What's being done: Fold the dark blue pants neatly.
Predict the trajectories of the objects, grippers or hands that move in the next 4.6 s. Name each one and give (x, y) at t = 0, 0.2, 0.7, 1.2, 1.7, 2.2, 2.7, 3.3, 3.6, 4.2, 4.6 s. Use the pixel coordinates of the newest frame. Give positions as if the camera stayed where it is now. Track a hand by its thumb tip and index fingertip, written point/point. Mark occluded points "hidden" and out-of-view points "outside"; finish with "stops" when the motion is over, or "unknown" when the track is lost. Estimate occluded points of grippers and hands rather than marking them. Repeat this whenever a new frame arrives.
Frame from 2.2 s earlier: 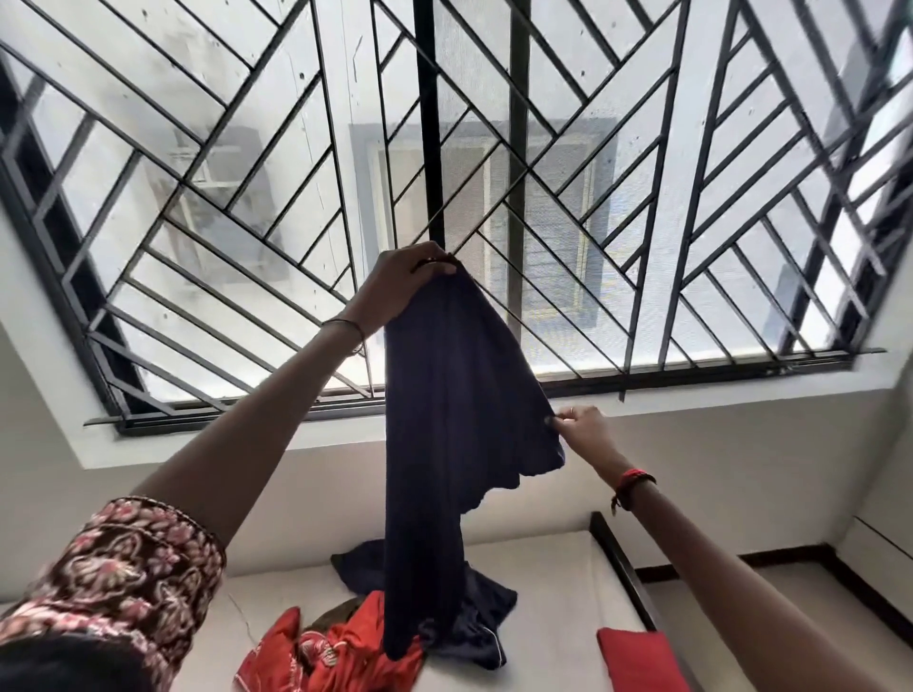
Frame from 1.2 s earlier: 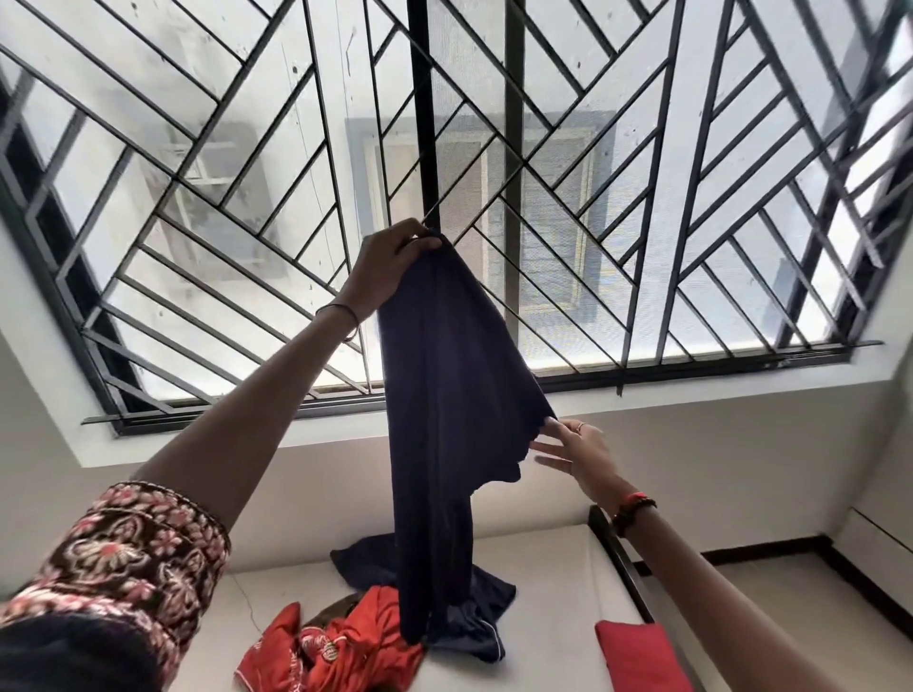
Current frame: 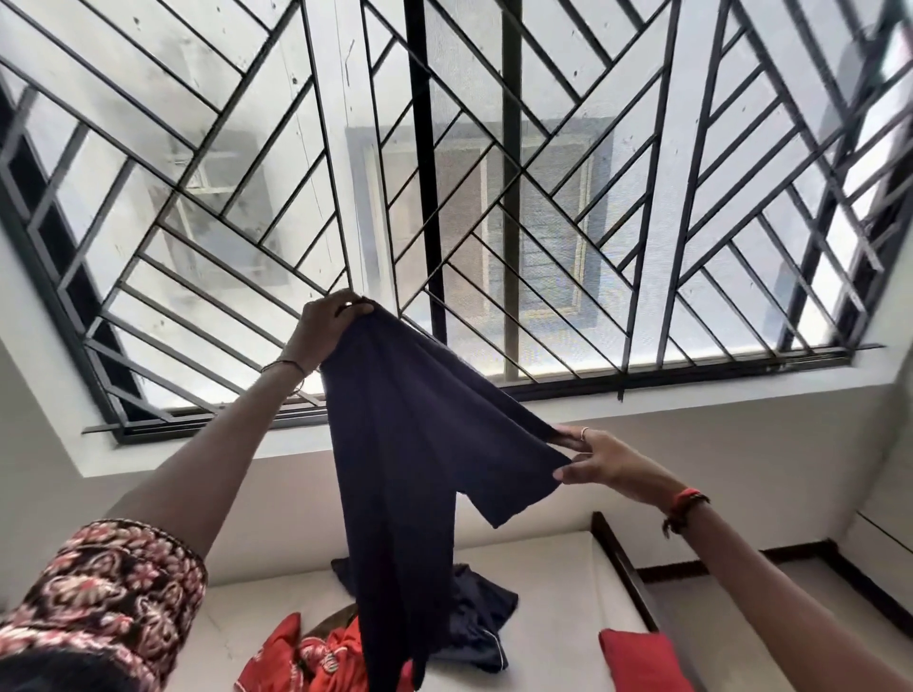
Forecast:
plain dark blue T-shirt: (414, 457) (412, 472) (438, 479) (470, 476) (450, 508) (430, 547) (463, 549) (467, 561) outside outside outside
left hand: (367, 308)/(364, 311) (356, 327)/(353, 329) (353, 341)/(353, 346) (377, 348)/(370, 338) (368, 380)/(376, 372) (377, 423)/(391, 436) (395, 426)/(396, 425) (370, 555)/(376, 546) outside outside outside
right hand: (555, 482)/(537, 438) (569, 469)/(554, 441) (595, 409)/(588, 412) (619, 383)/(604, 382) (590, 434)/(592, 416) (601, 472)/(595, 475) (580, 484)/(572, 474) (592, 602)/(585, 580) outside outside outside

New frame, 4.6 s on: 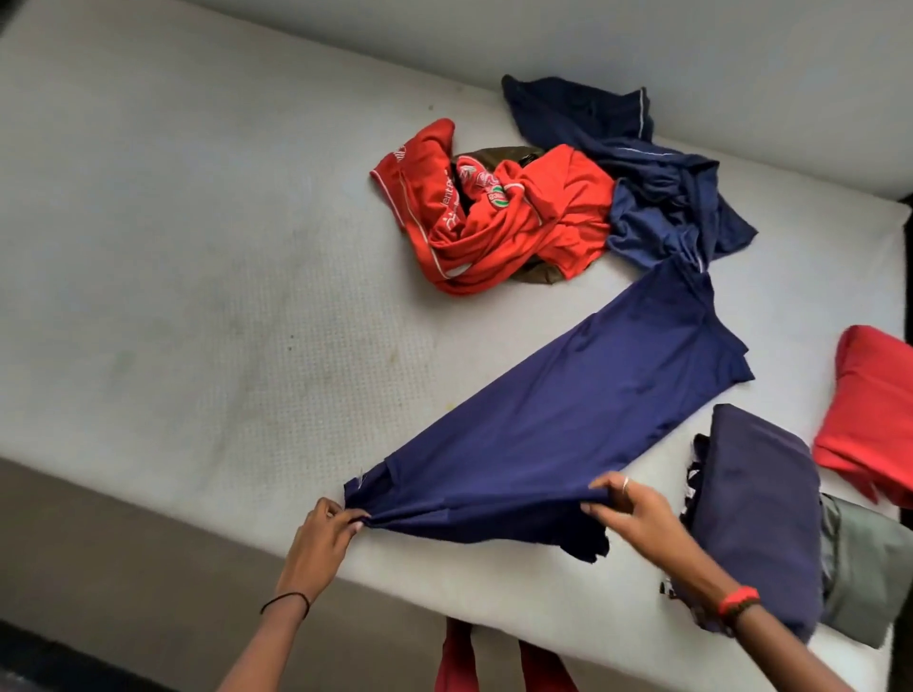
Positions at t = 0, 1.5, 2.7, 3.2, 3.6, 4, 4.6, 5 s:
plain dark blue T-shirt: (564, 421) (576, 398) (620, 378) (613, 373) (618, 377) (611, 380) (579, 456) (598, 440)
left hand: (357, 526)/(369, 516) (390, 483)/(379, 482) (506, 399)/(494, 379) (471, 387)/(461, 386) (488, 403)/(475, 395) (483, 422)/(473, 418) (497, 582)/(507, 493) (529, 481)/(530, 473)
right hand: (591, 513)/(589, 508) (590, 459)/(615, 452) (486, 437)/(489, 398) (589, 397)/(611, 397) (487, 467)/(520, 418) (524, 469)/(535, 437) (483, 583)/(514, 511) (578, 529)/(551, 512)

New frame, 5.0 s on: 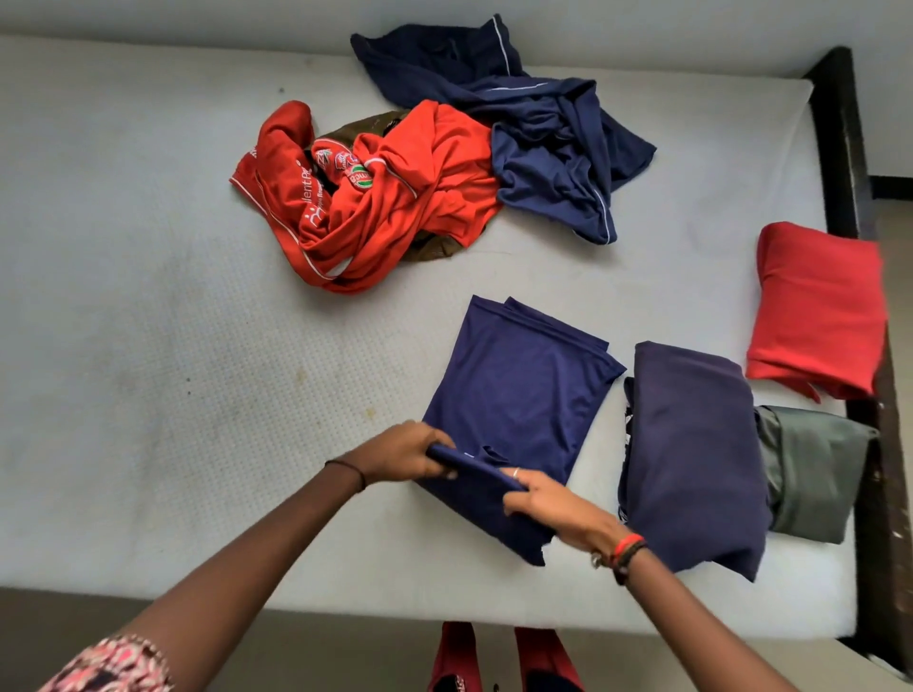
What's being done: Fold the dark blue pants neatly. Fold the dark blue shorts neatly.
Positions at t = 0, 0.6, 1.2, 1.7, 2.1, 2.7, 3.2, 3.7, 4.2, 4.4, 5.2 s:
plain dark blue T-shirt: (516, 414) (528, 401) (525, 402) (538, 406) (542, 398) (541, 388) (554, 374) (684, 296) (732, 266) (736, 261) (746, 260)
left hand: (452, 473)/(455, 463) (455, 484)/(467, 419) (439, 447)/(472, 425) (451, 410)/(470, 406) (490, 324)/(502, 324) (502, 409)/(490, 427) (508, 369)/(501, 364) (607, 264)/(604, 255) (677, 303)/(652, 283) (679, 299)/(659, 278) (570, 239)/(582, 249)
right hand: (505, 513)/(480, 500) (504, 497)/(523, 437) (539, 490)/(535, 449) (568, 485)/(545, 448) (609, 389)/(603, 374) (534, 377)/(561, 354) (534, 365)/(559, 382) (662, 324)/(649, 295) (715, 310)/(716, 297) (723, 309)/(723, 302) (644, 249)/(641, 243)

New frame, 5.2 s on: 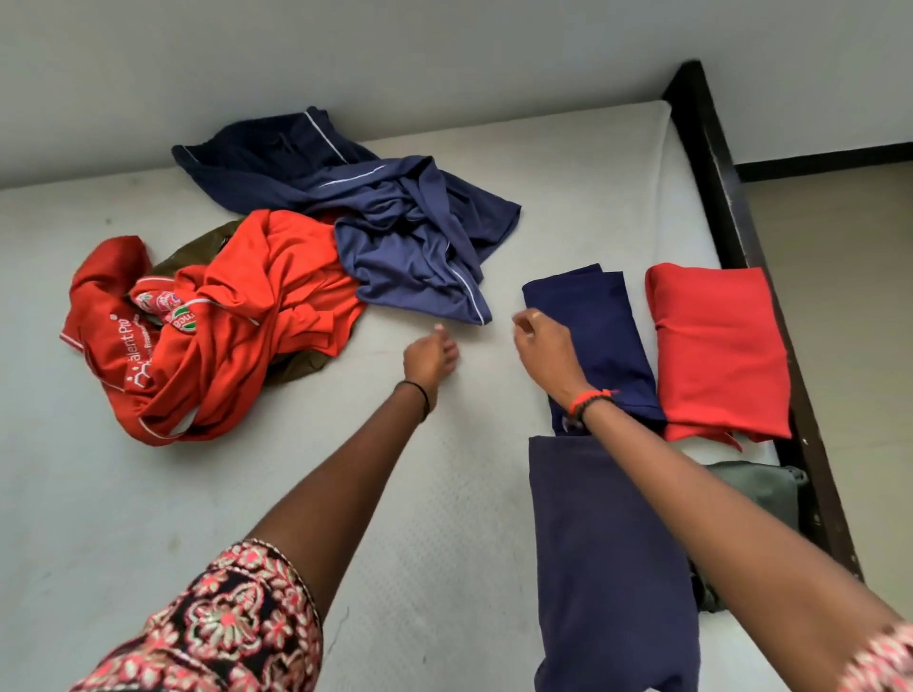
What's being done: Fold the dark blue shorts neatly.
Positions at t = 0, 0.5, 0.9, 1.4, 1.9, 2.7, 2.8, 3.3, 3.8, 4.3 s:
dark blue pants with white piping: (378, 207) (371, 213) (351, 231) (246, 171) hidden hidden hidden hidden hidden hidden
left hand: (442, 328)/(455, 339) (408, 318)/(431, 319) (357, 288)/(361, 273) unknown
right hand: (516, 331)/(517, 320) (462, 326)/(447, 316) (427, 359)/(419, 360) (360, 203)/outside unknown

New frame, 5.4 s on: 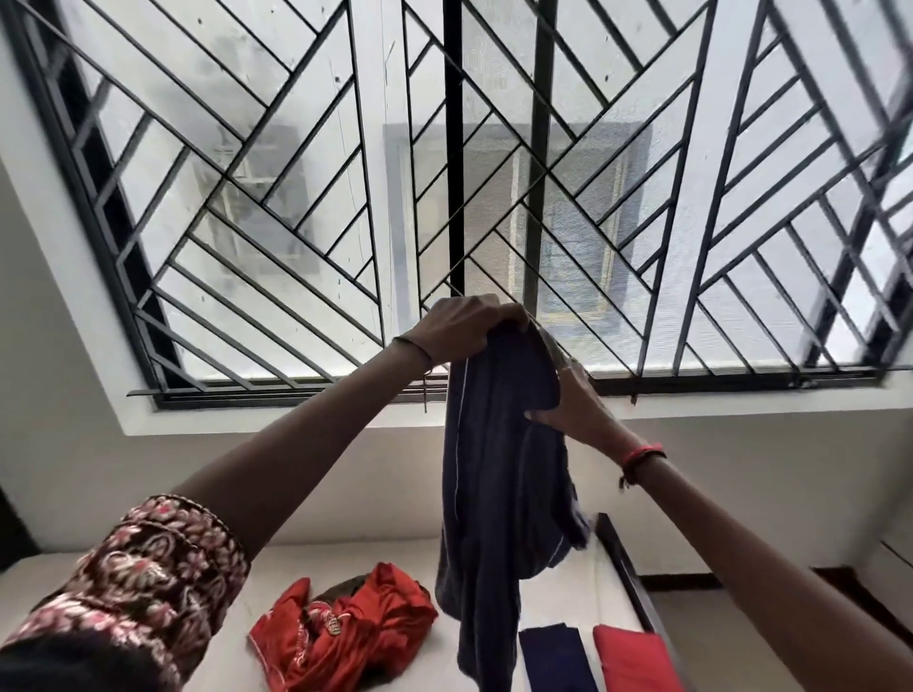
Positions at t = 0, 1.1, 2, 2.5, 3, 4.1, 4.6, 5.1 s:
dark blue pants with white piping: (502, 478) (454, 455) (490, 456) (518, 435) (490, 473) (497, 504) (501, 506) (476, 494)
left hand: (479, 320)/(523, 316) (433, 299)/(450, 291) (416, 341)/(391, 323) (390, 326)/(405, 326) (434, 327)/(436, 331) (500, 350)/(499, 324) (467, 391)/(464, 380) (457, 391)/(464, 384)
right hand: (527, 417)/(538, 335) (523, 488)/(538, 476) (604, 334)/(629, 323) (656, 301)/(639, 299) (554, 330)/(565, 330) (503, 338)/(500, 345) (537, 339)/(530, 344) (530, 396)/(530, 381)

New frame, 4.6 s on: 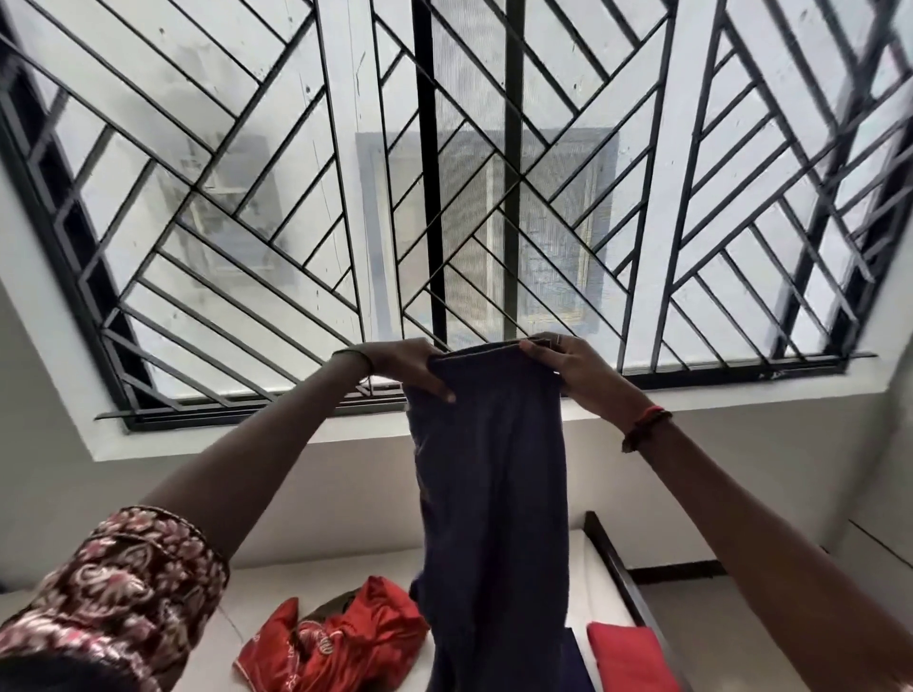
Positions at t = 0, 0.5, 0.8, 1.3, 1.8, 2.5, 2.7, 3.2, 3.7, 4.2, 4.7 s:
dark blue pants with white piping: (492, 514) (467, 503) (473, 498) (461, 551) (452, 440) outside outside outside outside outside outside
left hand: (453, 400)/(450, 389) (443, 400)/(450, 393) (398, 392)/(426, 397) (420, 418)/(431, 422) (413, 409)/(430, 392) outside outside outside outside outside outside
right hand: (521, 345)/(515, 351) (516, 402)/(516, 387) (507, 397)/(507, 390) (497, 427)/(498, 414) (491, 411)/(479, 403) outside outside outside outside outside outside

